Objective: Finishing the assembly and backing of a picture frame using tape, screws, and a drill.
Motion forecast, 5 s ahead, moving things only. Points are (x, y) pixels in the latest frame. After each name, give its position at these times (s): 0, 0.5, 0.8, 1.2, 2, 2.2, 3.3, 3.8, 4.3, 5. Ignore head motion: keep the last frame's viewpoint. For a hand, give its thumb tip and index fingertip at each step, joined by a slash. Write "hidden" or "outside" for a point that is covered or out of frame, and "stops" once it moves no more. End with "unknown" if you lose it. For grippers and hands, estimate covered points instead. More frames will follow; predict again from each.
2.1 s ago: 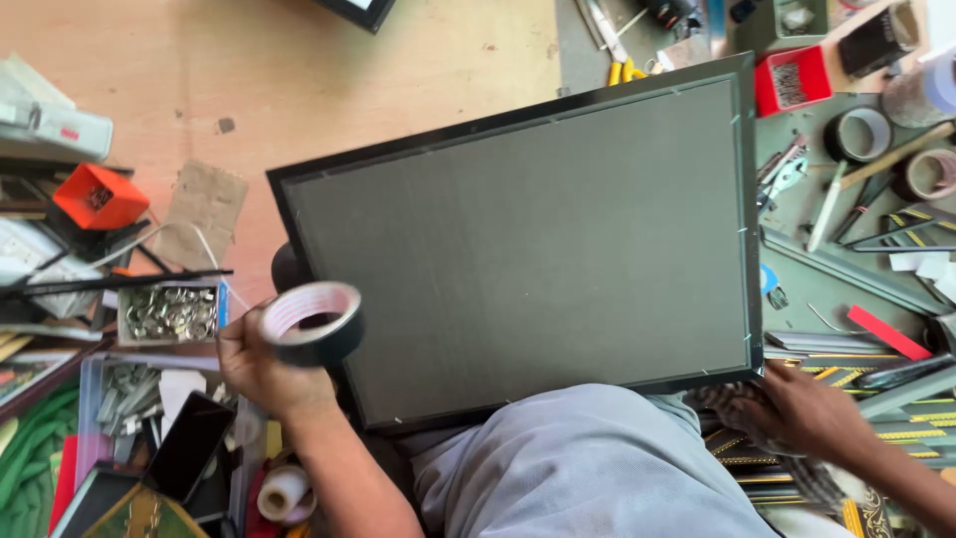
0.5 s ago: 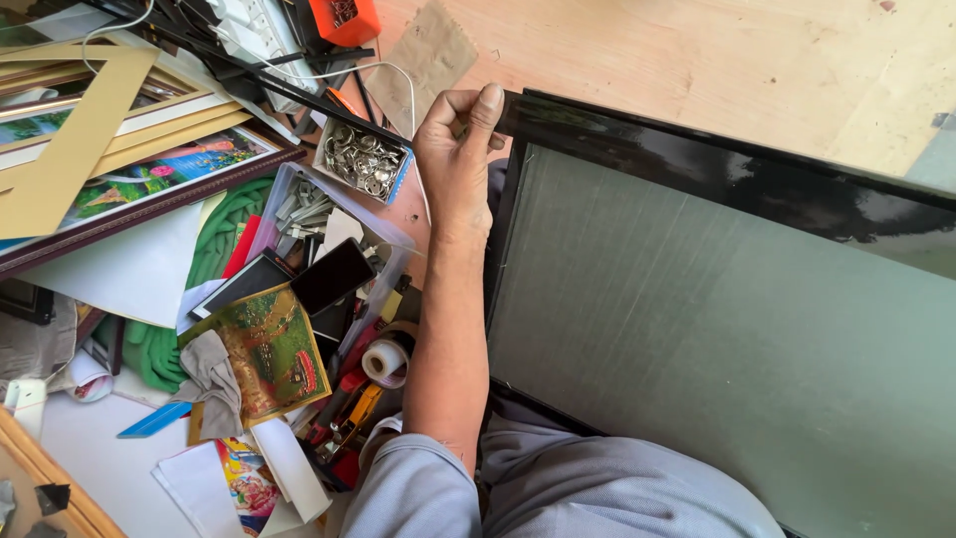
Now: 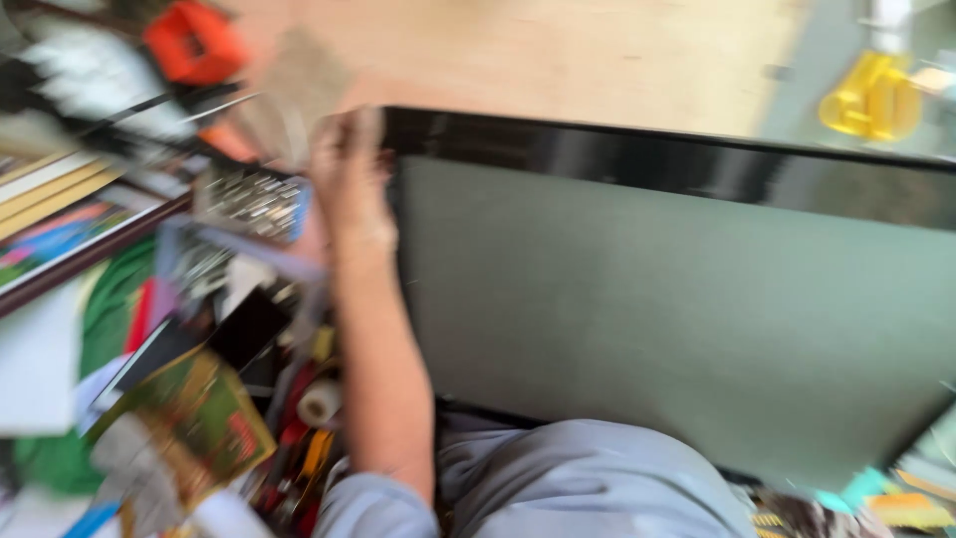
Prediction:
left hand: (366, 109)/(363, 119) (366, 120)/(370, 134) (370, 117)/(377, 131) (365, 123)/(374, 120) (364, 113)/(373, 120) (374, 106)/(378, 124) (365, 114)/(388, 115) (406, 122)/(407, 126) (406, 122)/(415, 114) (397, 109)/(396, 103)

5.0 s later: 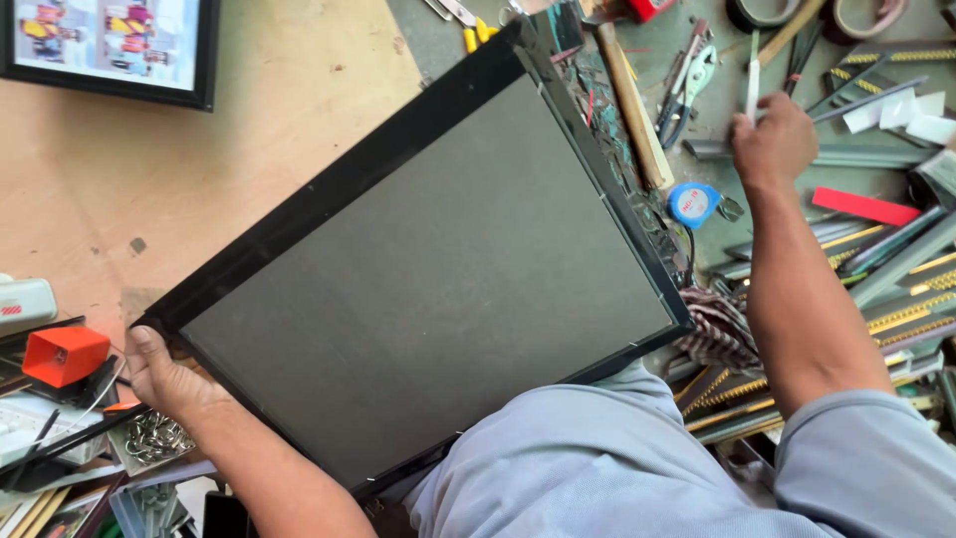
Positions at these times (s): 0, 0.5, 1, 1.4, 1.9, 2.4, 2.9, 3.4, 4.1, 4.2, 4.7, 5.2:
white utility knife: (753, 87) (510, 191) (115, 361) (139, 348) (163, 338) (158, 338) (260, 307) (208, 469) (347, 355) (354, 344) (377, 293) (369, 289)
small scrap of black tape: hidden hidden hidden hidden hidden (164, 323) (148, 402) (160, 483) (683, 93) (727, 108) (614, 200) (614, 192)
left hand: (138, 329)/(146, 322) (160, 310)/(160, 308) (126, 330)/(131, 320) (128, 330)/(132, 320) (136, 329)/(143, 319) (151, 327)/(154, 322) (134, 417)/(140, 399) (153, 486)/(125, 482) (339, 348)/(286, 330) (356, 335)/(314, 320) (404, 290)/(378, 283) (399, 288)/(375, 279)

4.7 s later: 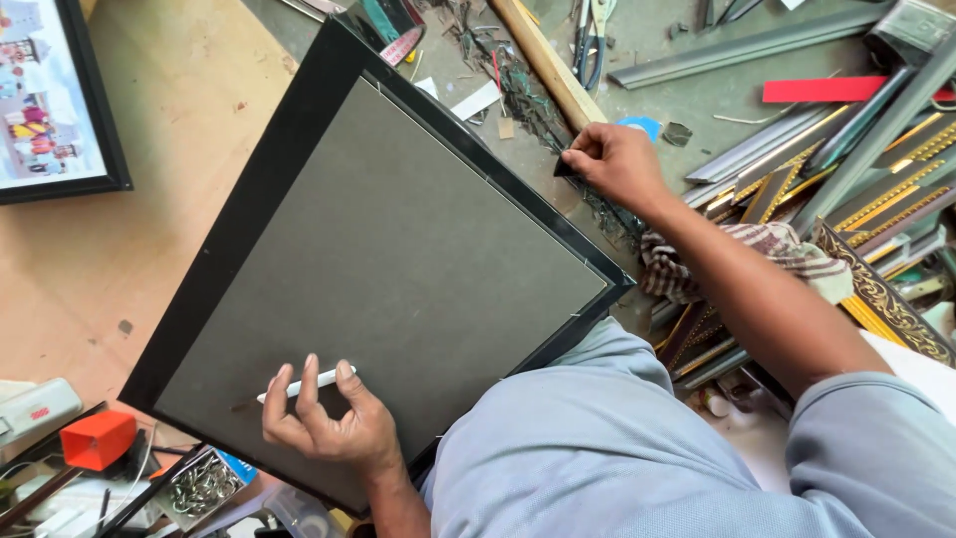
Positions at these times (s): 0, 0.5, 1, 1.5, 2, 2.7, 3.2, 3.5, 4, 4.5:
white utility knife: (299, 387) (296, 380) (293, 392) (285, 422) (252, 457) (394, 409) (505, 224) (598, 100) (539, 74) (493, 67)
left hand: (341, 360)/(313, 361) (340, 355)/(310, 357) (325, 372)/(301, 368) (305, 409)/(282, 399) (244, 479)/(213, 462) (149, 423)/(100, 421) outside outside outside outside
right hand: (565, 159)/(576, 156) (553, 167)/(587, 150) (552, 166)/(597, 158) (602, 136)/(613, 133) (311, 467)/(293, 434) (424, 338)/(438, 310) (532, 240)/(524, 219) (614, 78)/(593, 89) (507, 73)/(501, 51) (431, 78)/(406, 58)

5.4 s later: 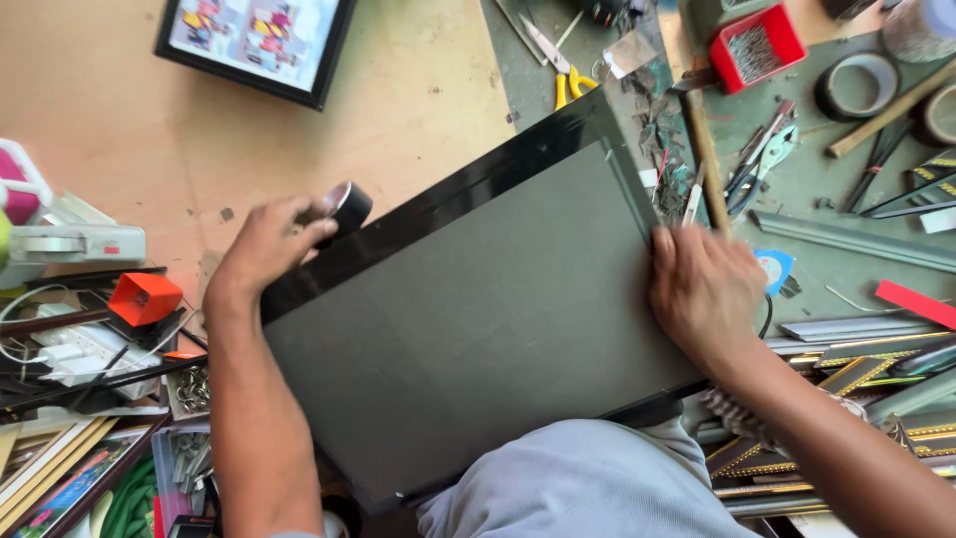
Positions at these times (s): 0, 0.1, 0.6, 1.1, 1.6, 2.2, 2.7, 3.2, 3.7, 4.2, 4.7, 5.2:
large black picture frame with grey backing: (471, 299) (467, 312) (419, 306) (460, 256) (448, 248) stops
roll of black tape: (342, 211) (331, 230) (183, 264) (212, 163) (396, 227) (244, 304) (240, 298) (243, 278) (225, 303) (233, 300) (302, 303) (529, 333)
maroon and white checked cloth: (754, 418) (754, 418) (754, 418) (754, 418) (754, 418) (764, 400) (608, 340) (662, 98) (440, 285) (658, 131) (734, 424) (699, 433)
left hand: (333, 227)/(330, 217) (315, 250)/(314, 242) (177, 295)/(157, 289) (251, 206)/(234, 197) (398, 275)/(385, 257) (265, 344)/(258, 328) (264, 335)/(261, 320) (268, 315)/(264, 304) (252, 337)/(249, 324) (260, 340)/(257, 327) (326, 346)/(311, 335) (532, 373)/(522, 347)
right hand: (661, 234)/(675, 255) (680, 300)/(696, 321) (714, 300)/(697, 331) (736, 176)/(722, 225) (474, 409)/(476, 367) (744, 400)/(755, 368) (603, 403)/(577, 333) (703, 188)/(665, 107) (359, 321)/(306, 287) (579, 129)/(581, 116) (681, 406)/(682, 370) (545, 387)/(546, 358)

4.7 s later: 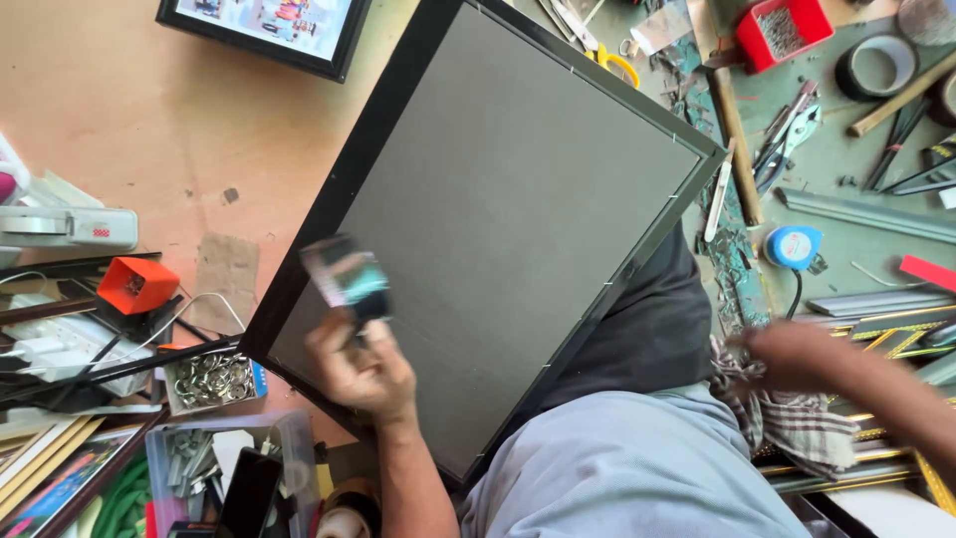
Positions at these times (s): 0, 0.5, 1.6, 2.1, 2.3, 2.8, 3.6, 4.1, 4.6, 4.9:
large black picture frame with grey backing: (481, 232) (481, 232) (481, 232) (481, 232) (481, 232) (481, 232) (481, 232) (481, 232) (506, 237) (500, 215)
roll of black tape: (345, 279) (595, 291) (745, 260) (739, 283) (738, 290) (744, 292) (738, 215) (726, 218) (729, 208) (724, 195)
maroon and white checked cloth: (784, 407) (755, 400) stops
left hand: (373, 323)/(355, 315) (606, 331)/(597, 300) outside outside outside outside outside outside/(446, 7) (546, 83)/outside (689, 242)/(665, 125)
right hand: (738, 382)/(733, 345) (614, 352)/(615, 318) (737, 283)/(766, 257) (729, 312)/(724, 320) (729, 316)/(725, 324) (734, 320)/(728, 331) (719, 236)/(744, 179) (715, 238)/(724, 199) (706, 218)/(714, 174) (698, 210)/(711, 161)

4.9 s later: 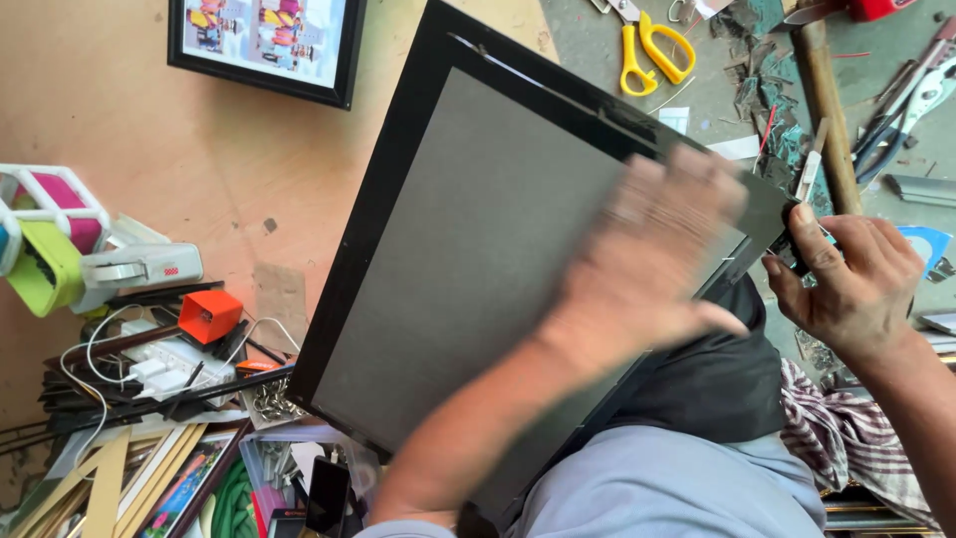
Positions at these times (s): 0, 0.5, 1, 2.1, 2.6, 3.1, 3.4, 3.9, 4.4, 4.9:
large black picture frame with grey backing: (515, 254) (517, 263) (530, 261) (520, 252) (524, 235) (509, 258) (511, 257) (481, 257) (461, 263) (455, 263)
roll of black tape: (807, 244) (804, 244) (816, 237) (815, 239) (860, 238) (860, 284) (866, 284) (860, 294) (848, 288) (804, 420)
white utility knife: (810, 169) (810, 169) (810, 169) (810, 169) (810, 169) (810, 169) (810, 160) (873, 196) (754, 221) (723, 206)
left hand: (734, 330)/(716, 169) (676, 215)/(646, 116) (492, 87)/(419, 29) (785, 317)/(804, 196) (797, 320)/(787, 274) (792, 246)/(821, 202) (803, 263)/(823, 216) (769, 250)/(814, 202) (760, 255)/(808, 248) (790, 363)/(856, 345)
right hand: (770, 253)/(790, 202) (775, 248)/(796, 200) (797, 234)/(810, 194) (791, 232)/(810, 188) (832, 247)/(862, 181) (878, 184)/(888, 197) (800, 187)/(836, 192) (930, 175)/(905, 165) (821, 205)/(769, 206) (749, 239)/(748, 184)

